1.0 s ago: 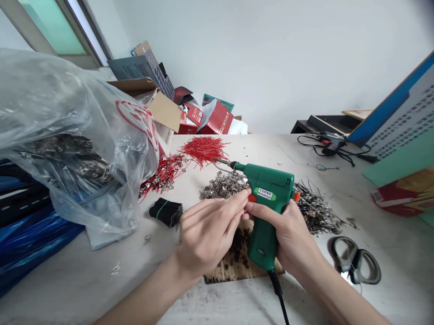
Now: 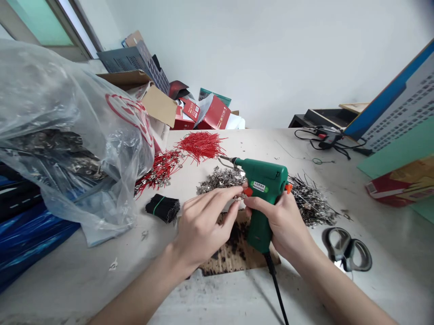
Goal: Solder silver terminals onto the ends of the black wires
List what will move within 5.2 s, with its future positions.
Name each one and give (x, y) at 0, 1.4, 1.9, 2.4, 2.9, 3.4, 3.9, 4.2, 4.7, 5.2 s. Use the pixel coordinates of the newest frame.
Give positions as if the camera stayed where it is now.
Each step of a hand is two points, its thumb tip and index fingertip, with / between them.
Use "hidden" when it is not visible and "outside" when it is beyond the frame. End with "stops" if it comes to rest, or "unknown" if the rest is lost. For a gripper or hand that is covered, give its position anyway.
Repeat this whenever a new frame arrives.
green soldering gun: (262, 192) (291, 178) (287, 179) (280, 181) (277, 182) (279, 181) (284, 180) (287, 179) (284, 179) (270, 182)
small silver terminal: (240, 198) hidden (251, 237) (251, 237) (251, 237) (251, 237) hidden hidden hidden hidden
short black wire: hidden hidden hidden hidden (179, 204) (243, 229) hidden hidden hidden hidden
left hand: (237, 202)/(246, 192) (255, 236)/(250, 236) (204, 217)/(206, 206) (172, 211)/(173, 211) (181, 205)/(183, 210) (239, 228)/(243, 229) (257, 232)/(259, 233) (256, 232)/(259, 233) (262, 236)/(264, 229) (253, 216)/(250, 190)
right hand: (245, 197)/(245, 188) (272, 178)/(277, 173) (267, 178)/(272, 171) (262, 180)/(269, 173) (260, 181)/(264, 175) (262, 180)/(266, 175) (268, 177)/(272, 174) (270, 175)/(274, 172) (268, 176)/(272, 172) (248, 191)/(251, 178)

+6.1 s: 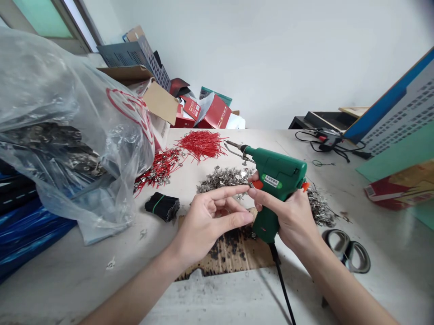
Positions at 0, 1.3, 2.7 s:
short black wire: (248, 208) (240, 190) (240, 196)
left hand: (255, 216)/(253, 190) (240, 196)/(231, 176) (239, 199)/(240, 199)
right hand: (250, 187)/(255, 179) (247, 193)/(246, 187) (251, 191)/(249, 188)

